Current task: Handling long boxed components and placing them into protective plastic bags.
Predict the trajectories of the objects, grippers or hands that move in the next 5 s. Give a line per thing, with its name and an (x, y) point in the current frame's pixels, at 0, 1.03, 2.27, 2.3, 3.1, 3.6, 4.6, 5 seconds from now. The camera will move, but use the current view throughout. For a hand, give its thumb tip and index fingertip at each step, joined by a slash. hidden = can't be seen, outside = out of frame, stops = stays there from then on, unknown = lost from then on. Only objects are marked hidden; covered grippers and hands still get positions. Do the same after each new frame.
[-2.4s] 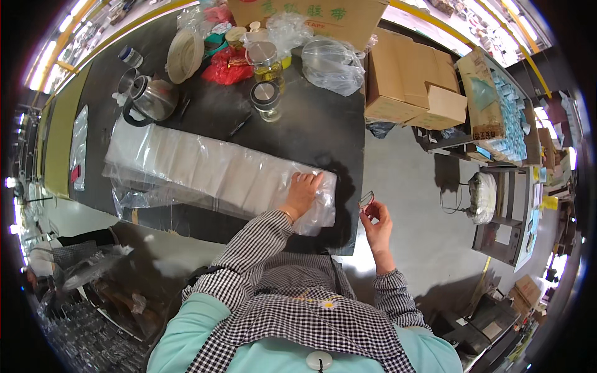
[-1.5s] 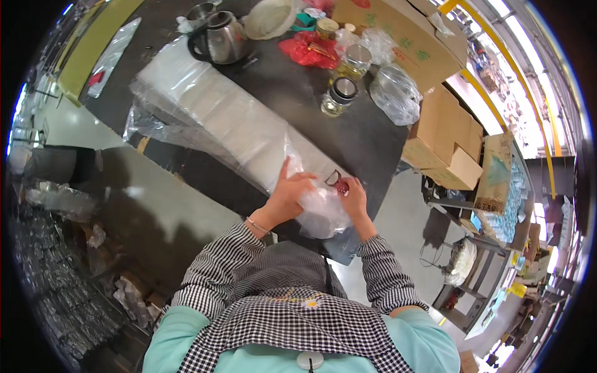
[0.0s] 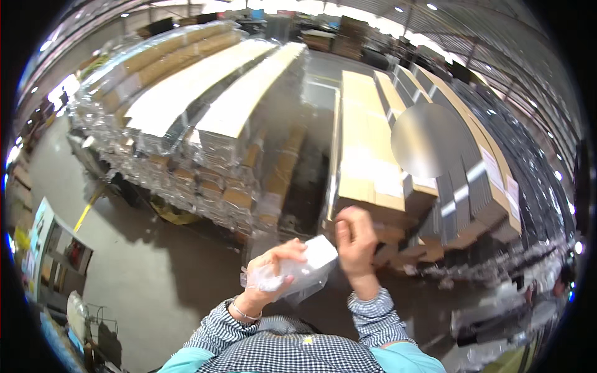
bunch of clear plastic bags: (294, 266) (260, 322) (312, 335) (314, 335) (313, 296) (309, 276) (293, 301) (253, 313)
long banded bundle of flat cartons: (366, 140) (366, 140) (366, 140) (366, 140) (367, 191) (356, 192) (357, 230) (306, 294)
left hand: (298, 274)/(299, 259) (240, 279)/(256, 284) (309, 306)/(305, 301) (314, 311)/(310, 306) (327, 271)/(326, 268) (327, 233)/(326, 233) (303, 295)/(305, 274) (279, 299)/(282, 285)
right hand: (339, 223)/(346, 211) (312, 316)/(319, 317) (387, 326)/(372, 336) (388, 332)/(372, 342) (380, 271)/(382, 270) (383, 238)/(382, 236) (350, 280)/(347, 279) (325, 284)/(324, 286)

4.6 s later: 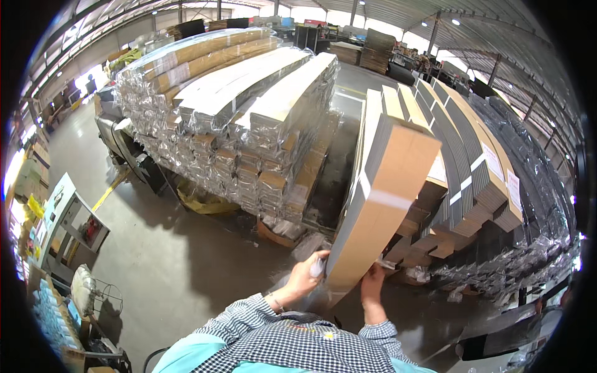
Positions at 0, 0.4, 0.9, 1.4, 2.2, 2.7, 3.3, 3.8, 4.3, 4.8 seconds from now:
bunch of clear plastic bags: (312, 275) (272, 288) (203, 291) (236, 235) (257, 197) (250, 236) (291, 266) (310, 254) (322, 280) (335, 271)
long banded bundle of flat cartons: (375, 214) (324, 274) (265, 263) (334, 157) (315, 160) stops
long banded bundle of flat cartons: (372, 121) (372, 121) (372, 121) (372, 121) (372, 121) (369, 144) (373, 184) stops
left hand: (322, 270)/(326, 250) (298, 276)/(303, 262) (207, 239)/(224, 225) (238, 216)/(241, 214) (259, 191)/(260, 184) (212, 208)/(236, 202) (292, 231)/(300, 222) (313, 236)/(310, 223) (297, 265)/(298, 275) (333, 265)/(338, 262)
right hand: (366, 262)/(363, 262) (342, 266)/(341, 268) (274, 297)/(282, 276) (336, 160)/(350, 162) (325, 151)/(334, 143) (360, 191)/(372, 179) (313, 269)/(321, 273) (362, 246)/(360, 247) (376, 291)/(370, 293) (379, 276)/(381, 275)

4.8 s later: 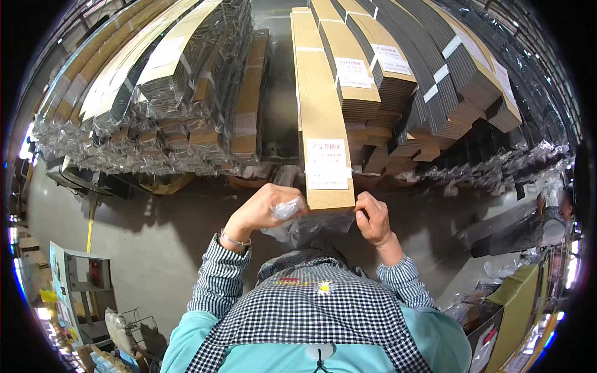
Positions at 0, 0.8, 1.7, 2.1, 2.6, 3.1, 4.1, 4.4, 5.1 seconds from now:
bunch of clear plastic bags: (303, 222) (298, 211) (302, 199) (302, 207) (285, 233) (288, 243) (287, 252) (290, 242) (291, 219)
long banded bundle of flat cartons: (320, 104) (315, 86) (315, 93) (316, 95) (312, 121) (312, 121) (309, 131) (316, 131) (320, 105)
left hand: (298, 217)/(302, 211) (300, 175)/(298, 171) (304, 165)/(302, 164) (307, 175)/(305, 173) (294, 216)/(291, 211) (298, 227)/(295, 222) (296, 250)/(296, 247) (301, 232)/(298, 230) (302, 183)/(302, 181)
right hand: (358, 211)/(360, 209) (349, 158)/(349, 155) (358, 171)/(358, 168) (337, 151)/(342, 140) (349, 203)/(345, 186) (342, 237)/(345, 235) (356, 240)/(356, 237) (357, 226)/(357, 224) (355, 175)/(356, 172)

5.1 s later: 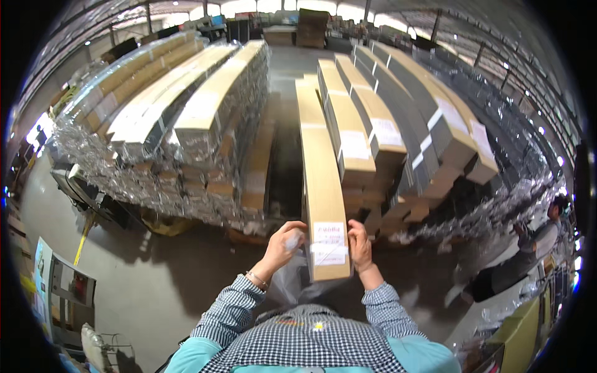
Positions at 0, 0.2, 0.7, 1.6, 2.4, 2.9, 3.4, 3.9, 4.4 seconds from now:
bunch of clear plastic bags: (291, 270) (287, 271) (282, 256) (264, 285) (258, 306) (250, 308) (252, 296) (263, 285) (186, 331)
long banded bundle of flat cartons: (322, 173) (317, 175) (314, 176) (310, 269) (314, 295) (310, 314) (308, 303) (282, 265) (233, 253)
left hand: (303, 239)/(303, 237) (302, 225)/(302, 223) (300, 229)/(302, 238) (291, 272)/(294, 263) (287, 314)/(286, 318) (290, 307)/(288, 308) (289, 303)/(288, 302) (261, 271)/(260, 274) (147, 268)/(161, 260)
right hand: (350, 234)/(350, 231) (348, 228)/(349, 225) (339, 230)/(339, 242) (321, 251)/(320, 248) (322, 290)/(316, 286) (309, 298)/(307, 298) (319, 295)/(320, 299) (298, 255)/(298, 256) (267, 312)/(261, 283)

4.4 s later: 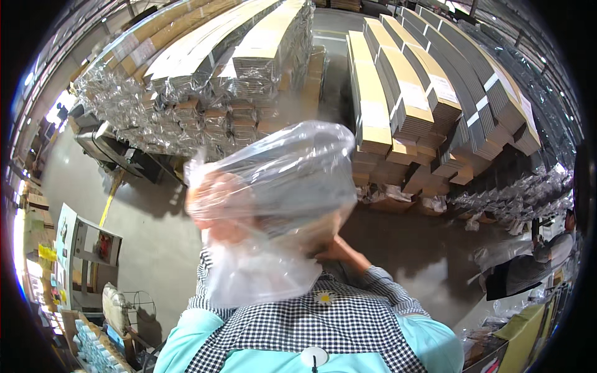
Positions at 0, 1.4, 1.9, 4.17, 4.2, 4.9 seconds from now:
bunch of clear plastic bags: (252, 266) (274, 152) (272, 188) (349, 194) (345, 198) (339, 211)
long banded bundle of flat cartons: (289, 191) (310, 105) stops
long banded bundle of flat cartons: (368, 89) (368, 89) (374, 100) (375, 121) (372, 125) (369, 123)
left hand: (211, 186)/(233, 175) (272, 140)/(274, 134) (231, 151)/(246, 140) (353, 163)/(355, 164) (352, 168)/(355, 169) (349, 191)/(343, 197)
right hand: (313, 260)/(309, 228) (337, 94)/(346, 90) (373, 154)/(382, 138) (396, 174)/(396, 172) (397, 180)/(397, 178) (377, 196)/(375, 202)

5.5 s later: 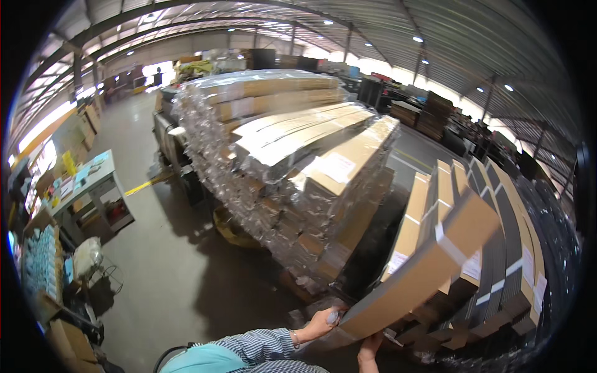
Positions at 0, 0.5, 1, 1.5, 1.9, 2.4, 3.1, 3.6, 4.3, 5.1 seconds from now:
bunch of clear plastic bags: (331, 319) (316, 322) (277, 315) (276, 306) (280, 294) (298, 290) (259, 331) (289, 338) (300, 316) (285, 281)
long banded bundle of flat cartons: (410, 280) (357, 320) (359, 320) (389, 236) (373, 232) (363, 220) (363, 220) (363, 220) (363, 220) hidden
left hand: (339, 318)/(343, 306) (318, 323)/(324, 309) (301, 302)/(303, 290) (299, 297)/(309, 294) (293, 284)/(299, 280) (315, 286)/(322, 284) (280, 329)/(288, 326) (310, 335)/(316, 334) (317, 305)/(322, 293) (322, 279)/(330, 214)
right hand: (372, 327)/(371, 322) (356, 337)/(360, 332) (330, 345)/(362, 331) (358, 286)/(372, 279) (376, 208)/(374, 211) (424, 227)/(420, 214) unknown

